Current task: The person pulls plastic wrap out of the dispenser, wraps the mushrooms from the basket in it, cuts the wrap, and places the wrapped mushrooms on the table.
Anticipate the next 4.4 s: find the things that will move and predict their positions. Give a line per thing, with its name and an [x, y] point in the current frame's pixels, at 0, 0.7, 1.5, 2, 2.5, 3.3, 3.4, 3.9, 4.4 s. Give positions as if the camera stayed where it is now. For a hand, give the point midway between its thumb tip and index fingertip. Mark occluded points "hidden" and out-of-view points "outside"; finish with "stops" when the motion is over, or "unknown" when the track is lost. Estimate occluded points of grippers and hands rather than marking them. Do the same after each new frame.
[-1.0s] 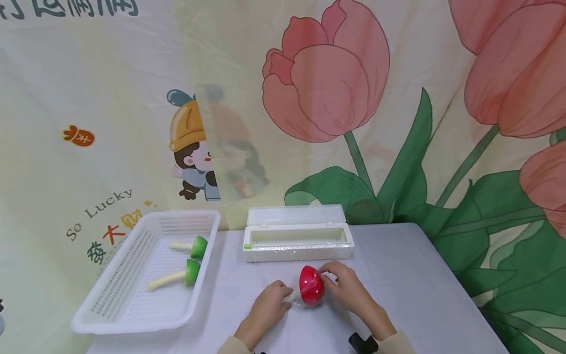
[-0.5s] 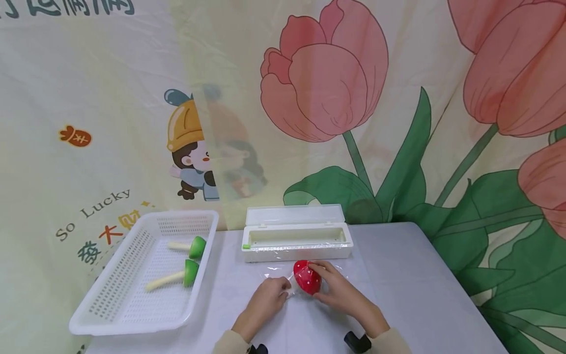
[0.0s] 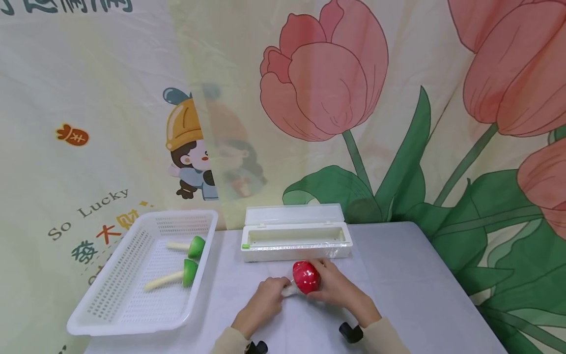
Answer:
red-capped toy mushroom: [302, 279] [298, 270] [309, 270] [308, 269] [303, 274] [307, 281] [307, 282] [298, 280] [298, 280]
sheet of clear plastic wrap: [287, 272] [285, 271] [294, 272] [294, 272] [288, 274] [290, 278] [290, 278] [276, 279] [276, 279]
left hand: [283, 294] [284, 286] [286, 283] [285, 281] [283, 287] [282, 289] [281, 289] [273, 281] [243, 252]
right hand: [305, 279] [299, 272] [309, 273] [307, 271] [304, 275] [308, 276] [308, 276] [310, 260] [283, 233]

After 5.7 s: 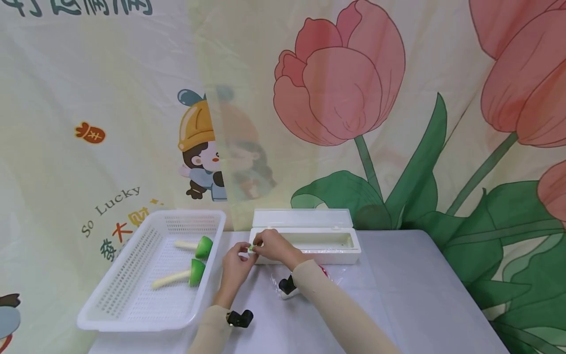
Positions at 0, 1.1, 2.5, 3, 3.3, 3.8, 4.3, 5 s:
small green slide cutter: [251, 246] [254, 248] [267, 247] [286, 248] [298, 247] [322, 247] [343, 248] [355, 247]
right hand: [250, 250] [253, 250] [266, 250] [285, 250] [298, 250] [322, 251] [342, 250] [354, 250]

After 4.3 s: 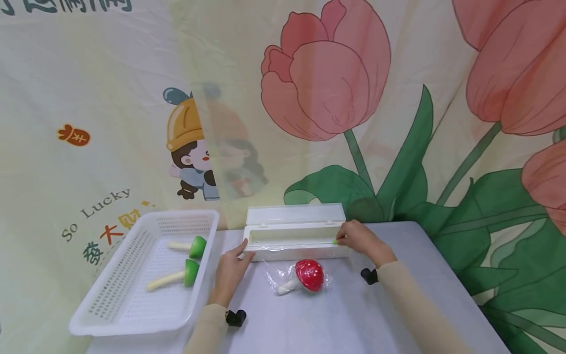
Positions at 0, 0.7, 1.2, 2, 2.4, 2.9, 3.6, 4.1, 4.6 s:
red-capped toy mushroom: [304, 277] [304, 277] [304, 277] [304, 277] [308, 280] [307, 278] [311, 296] [316, 308] [312, 300]
sheet of clear plastic wrap: [288, 276] [288, 276] [288, 276] [288, 276] [293, 278] [293, 276] [300, 282] [301, 297] [297, 295]
small green slide cutter: [336, 242] [348, 241] stops
left hand: [247, 247] [247, 247] [246, 250] [280, 287] [285, 290] [286, 291] [291, 311] [294, 332] [292, 327]
right hand: [335, 244] [348, 243] [349, 243] [320, 275] [314, 277] [312, 278] [313, 297] [316, 309] [311, 295]

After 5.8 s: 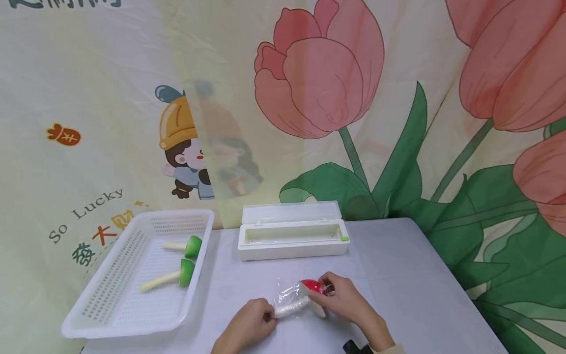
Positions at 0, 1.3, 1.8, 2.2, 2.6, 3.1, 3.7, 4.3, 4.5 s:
left hand: [273, 324] [274, 318] [276, 311] stops
right hand: [310, 291] [326, 289] [319, 287] [322, 283] [310, 295] [308, 297] [309, 285] [311, 294] [312, 294]

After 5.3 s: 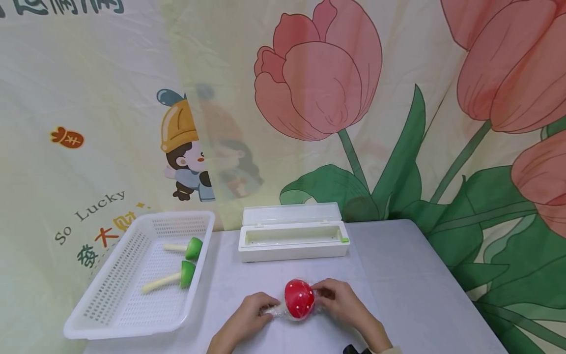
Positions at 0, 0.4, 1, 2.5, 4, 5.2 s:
red-capped toy mushroom: [296, 300] [297, 297] [312, 294] [366, 259] [384, 244] [384, 244]
sheet of clear plastic wrap: [294, 302] [296, 299] [310, 295] [365, 260] [384, 245] [384, 245]
left hand: [275, 314] [274, 314] [287, 313] [345, 280] [358, 271] [264, 263]
right hand: [310, 297] [313, 291] [327, 284] [376, 260] [408, 230] [349, 262]

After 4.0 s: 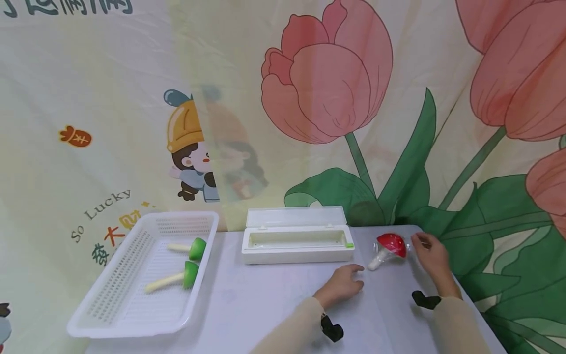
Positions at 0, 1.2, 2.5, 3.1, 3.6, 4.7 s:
left hand: [363, 277] [267, 266] [267, 268] [282, 250] [288, 250] [281, 249]
right hand: [415, 236] [354, 268] [332, 273] [330, 251] stops

